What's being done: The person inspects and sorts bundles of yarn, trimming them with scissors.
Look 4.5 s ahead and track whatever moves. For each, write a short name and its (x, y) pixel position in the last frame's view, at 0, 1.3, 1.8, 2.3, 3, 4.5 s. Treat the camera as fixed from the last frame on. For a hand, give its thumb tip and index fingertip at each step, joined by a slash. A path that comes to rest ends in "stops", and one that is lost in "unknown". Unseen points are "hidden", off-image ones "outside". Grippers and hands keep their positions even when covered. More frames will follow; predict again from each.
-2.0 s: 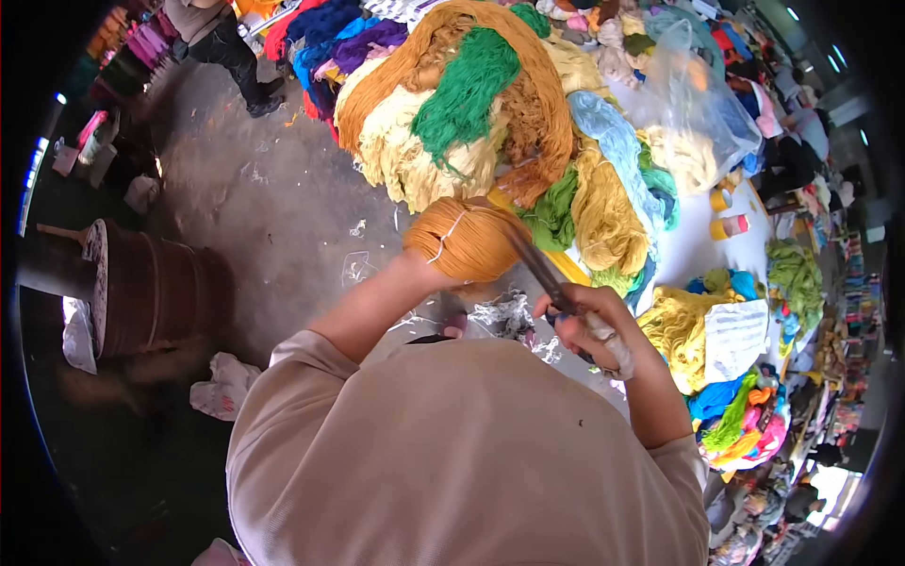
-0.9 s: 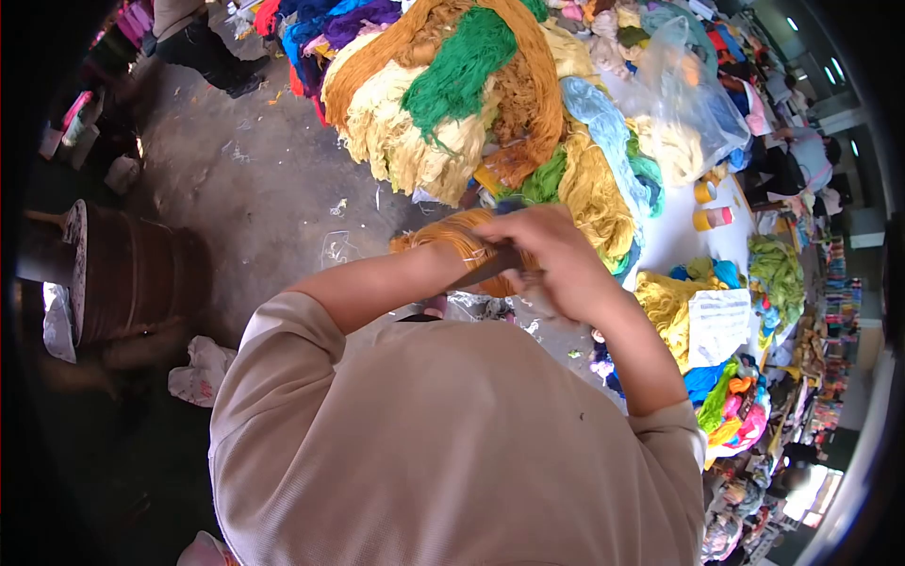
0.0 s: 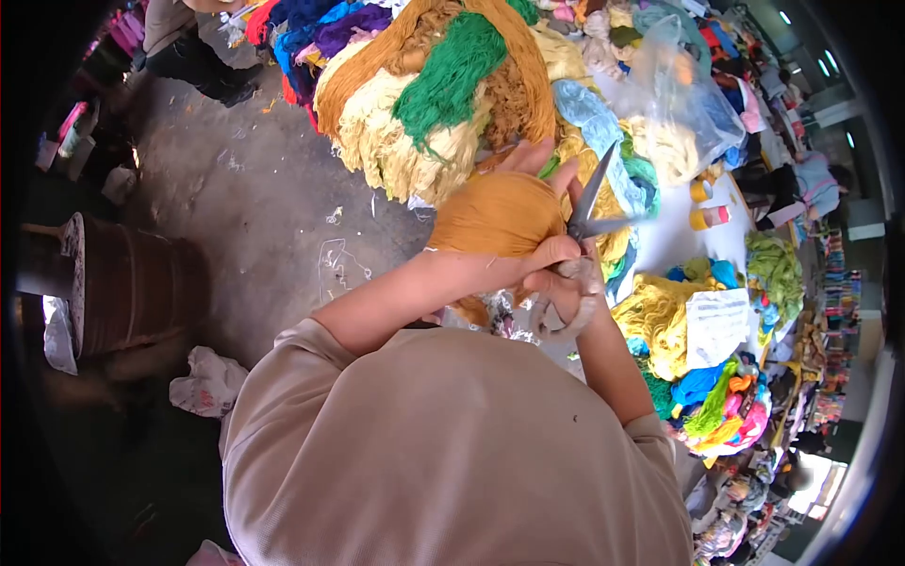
orange-brown yarn skein: (495, 215) (483, 208) (509, 196) (515, 210) (481, 199) (560, 276)
large scissors with wrapped handles: (580, 233) (551, 265) (535, 269) (623, 291) (586, 266) (599, 249)
left hand: (574, 259)/(574, 171) (464, 127)/(535, 140) (481, 138)/(524, 147) (592, 274)/(612, 199) (537, 211)/(534, 206) (581, 309)/(588, 288)
right hand: (522, 285)/(560, 187) (547, 272)/(532, 261) (546, 275)/(538, 247) (571, 308)/(625, 240) (561, 291)/(554, 259) (599, 260)/(603, 244)

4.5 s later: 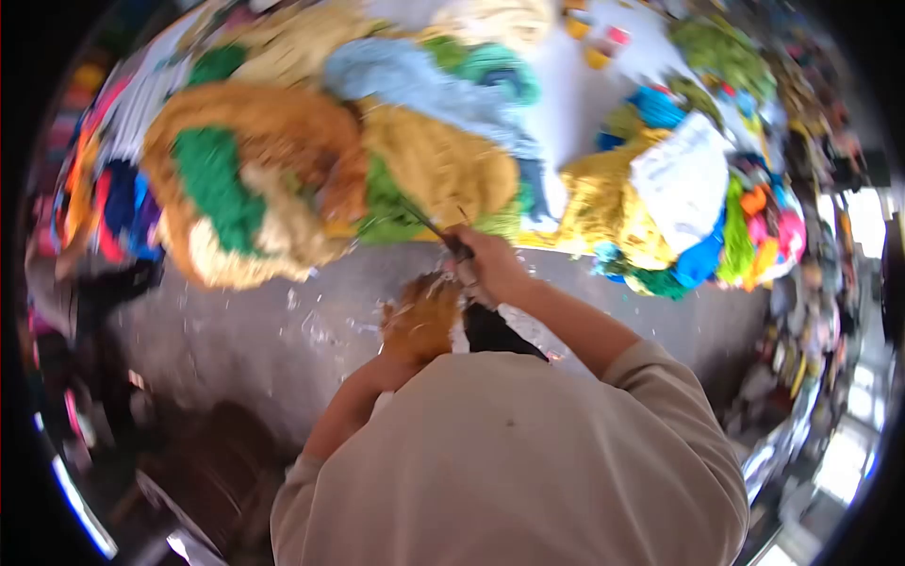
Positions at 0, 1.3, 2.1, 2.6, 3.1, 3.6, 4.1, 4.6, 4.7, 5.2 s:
orange-brown yarn skein: (421, 318) (357, 235) (210, 67) (193, 176) stops
large scissors with wrapped handles: (452, 243) hidden hidden (553, 208) stops
light blue yarn skein: (424, 88) (424, 88) (424, 88) (424, 88) (461, 98) (386, 89) (388, 82) (267, 195) (260, 199) (302, 236)
left hand: (461, 344)/(465, 300) (284, 293)/(282, 265) (181, 134)/(158, 131) (374, 94)/(394, 61) (406, 66)/(409, 50) (303, 24)/(273, 14) (474, 56)/outside (155, 308)/(147, 290) (135, 321)/(124, 305) (174, 328)/(154, 308)
right hand: (455, 263)/(448, 239) (458, 189)/(446, 158) (357, 26)/(365, 2) (523, 249)/(521, 246) (591, 240)/(589, 234) (560, 225)/(556, 221) (403, 248)/(381, 239) (401, 84)/(397, 46) (411, 44)/(404, 37) (444, 139)/(419, 110)

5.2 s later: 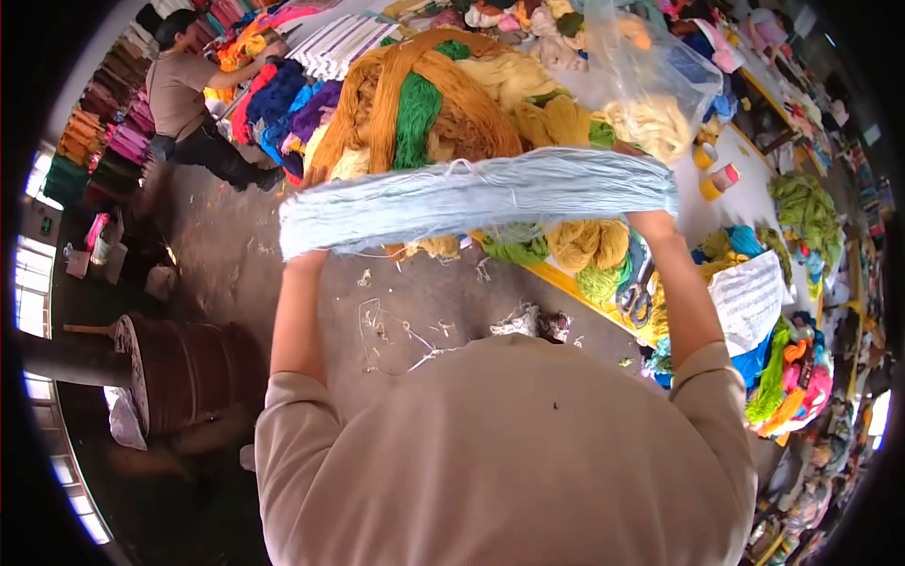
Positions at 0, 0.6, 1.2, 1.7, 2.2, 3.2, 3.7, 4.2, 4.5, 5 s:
large scissors with wrapped handles: (639, 294) (638, 284) (642, 292) (514, 296) (478, 290) (555, 313) (563, 239) (456, 313) (443, 315) (438, 304)
light blue yarn skein: (478, 198) (412, 233) (402, 219) (442, 232) (449, 242) (389, 238) (446, 254) (403, 237) (396, 237) (429, 250)
left hand: (324, 193)/(315, 167) (366, 158)/(428, 129) (322, 180)/(399, 129) (359, 203)/(426, 167) (340, 225)/(415, 195) (354, 283)/(368, 203) (360, 313)/(299, 209) (274, 256)/(341, 186) (267, 259)/(335, 190) (299, 253)/(372, 202)
right hand: (618, 182)/(614, 156) (639, 288)/(652, 282) (638, 295)/(641, 295) (517, 312)/(505, 299) (472, 326)/(460, 294) (539, 279)/(538, 275) (527, 284)/(545, 198) (457, 316)/(439, 314) (440, 340)/(428, 322) (429, 330)/(419, 300)

